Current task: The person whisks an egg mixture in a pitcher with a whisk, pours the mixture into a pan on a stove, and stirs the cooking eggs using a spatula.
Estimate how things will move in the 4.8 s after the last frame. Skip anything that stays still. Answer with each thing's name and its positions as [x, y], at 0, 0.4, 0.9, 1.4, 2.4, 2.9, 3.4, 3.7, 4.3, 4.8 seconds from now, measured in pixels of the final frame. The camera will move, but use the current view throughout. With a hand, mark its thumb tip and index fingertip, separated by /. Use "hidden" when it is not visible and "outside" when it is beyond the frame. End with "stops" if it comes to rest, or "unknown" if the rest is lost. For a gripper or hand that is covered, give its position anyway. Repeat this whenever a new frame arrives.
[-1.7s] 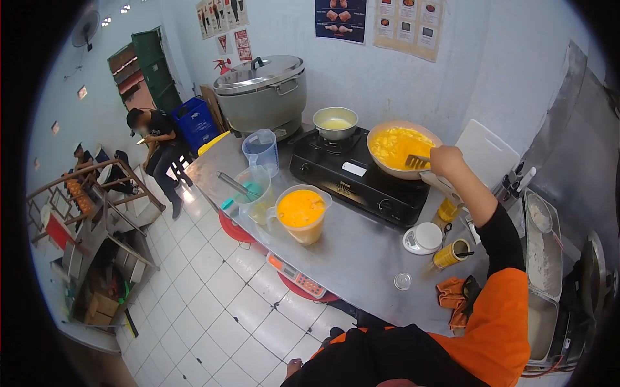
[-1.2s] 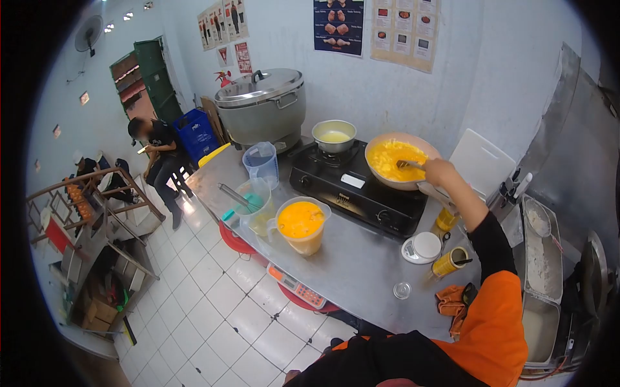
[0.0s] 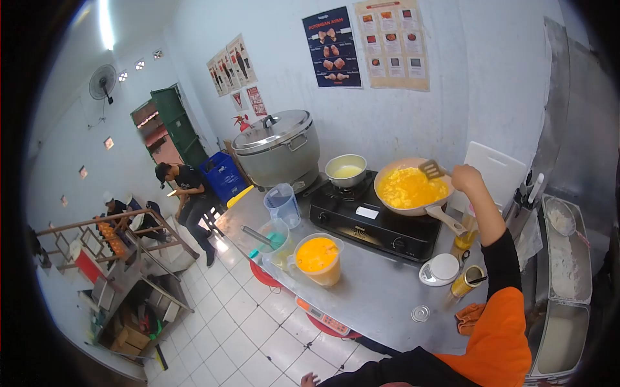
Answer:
grey slotted spatula: [441, 172] [439, 171] [423, 168] [413, 173] [418, 167] [410, 173] [419, 178] [433, 161] [424, 184] [419, 193]
left hand: [311, 369]/[307, 365] [320, 307]/[304, 307] [321, 294]/[305, 299] unknown
right hand: [456, 178]/[457, 178] [452, 181]/[453, 180] [443, 174]/[441, 171] [437, 177]/[432, 172] [441, 169]/[438, 166] [436, 174]/[430, 170] [451, 183]/[445, 177] [453, 170]/[452, 166] [446, 191]/[445, 188] [447, 197]/[443, 192]

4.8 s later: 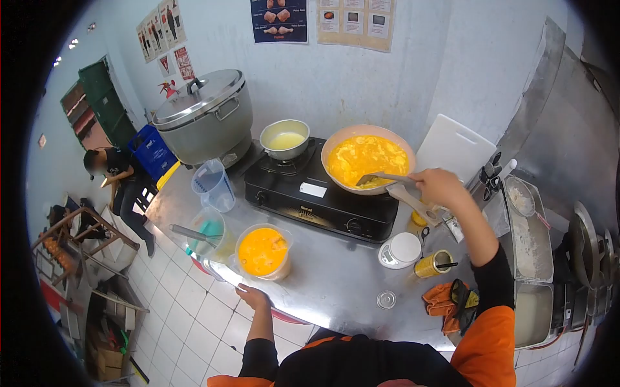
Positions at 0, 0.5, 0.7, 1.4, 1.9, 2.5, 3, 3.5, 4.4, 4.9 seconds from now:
grey slotted spatula: [386, 176] [370, 170] [380, 167] [377, 166] [380, 175] [375, 170] [378, 180] [376, 173] [375, 181] [372, 170]
right hand: [421, 183]/[415, 176] [393, 182]/[393, 183] [392, 182]/[392, 183] [385, 184]/[386, 184] [384, 193]/[385, 191] [381, 190]/[382, 187] [381, 201]/[383, 199] [384, 197]/[387, 192] [375, 202]/[378, 203] [373, 189]/[374, 191]

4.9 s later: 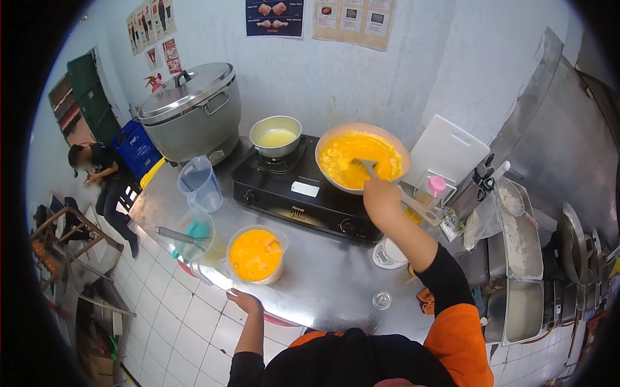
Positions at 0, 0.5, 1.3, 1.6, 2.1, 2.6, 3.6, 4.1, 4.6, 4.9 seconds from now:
grey slotted spatula: [370, 169] [379, 173] [376, 179] [380, 173] [386, 183] stops
left hand: [232, 290]/[229, 290] [231, 290]/[228, 290] [232, 289]/[228, 289] [231, 289]/[228, 290] [233, 288]/[231, 291] [232, 287]/[230, 291] [431, 318]/[437, 279] [484, 347]/[493, 301] [484, 364]/[501, 325] [482, 367]/[498, 332]
right hand: [373, 189]/[374, 192] [375, 193]/[375, 195] [372, 205]/[374, 188] [378, 204]/[384, 182] [418, 181]/[426, 152] [489, 206]/[478, 181] [517, 256]/[523, 227] [515, 289]/[520, 263] [536, 300]/[545, 276] [540, 303]/[548, 280]

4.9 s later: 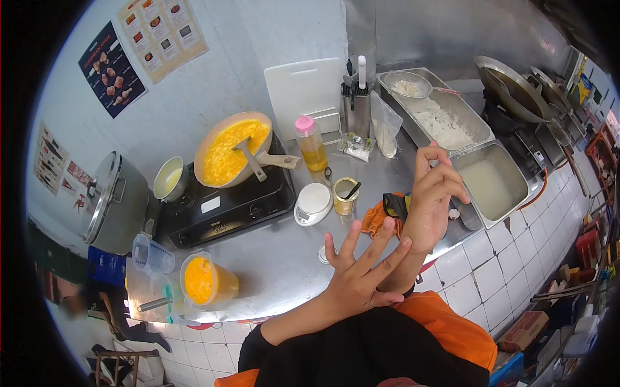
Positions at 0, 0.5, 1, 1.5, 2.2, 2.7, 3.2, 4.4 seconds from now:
grey slotted spatula: [249, 158] [249, 158] [249, 158] [249, 158] [249, 158] [249, 158] [249, 158] [235, 125]
left hand: [405, 296]/[406, 242] [402, 298]/[400, 227] [407, 280]/[397, 214] [393, 268]/[390, 213] [362, 206]/[372, 188] [355, 251]/[348, 205] [291, 212]/[304, 191] [258, 291]/[249, 287]
right hand: [456, 176]/[447, 142] [453, 177]/[446, 140] [440, 177]/[430, 141] [448, 178]/[431, 136] [449, 247]/[473, 195] [382, 215]/[359, 154] [344, 245]/[296, 185] [244, 118]/[246, 113]

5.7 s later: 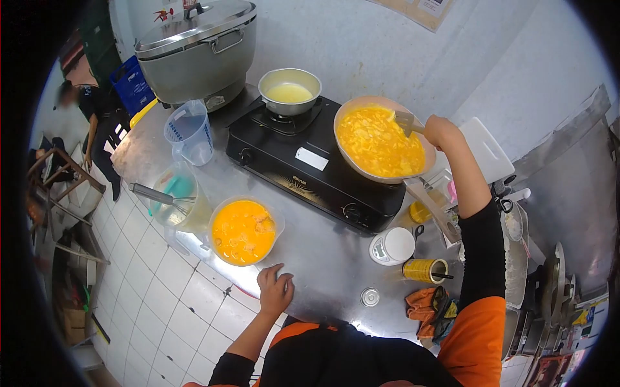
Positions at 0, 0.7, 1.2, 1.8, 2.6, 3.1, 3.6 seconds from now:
grey slotted spatula: [414, 127] [403, 129] [409, 121] [400, 117] [390, 142] [402, 148] [419, 154]
right hand: [431, 134]/[432, 137] [422, 138]/[423, 138] [432, 134]/[433, 134] [424, 132]/[425, 130] [429, 165]/[424, 156] [441, 175]/[433, 163] [442, 166]/[439, 164]

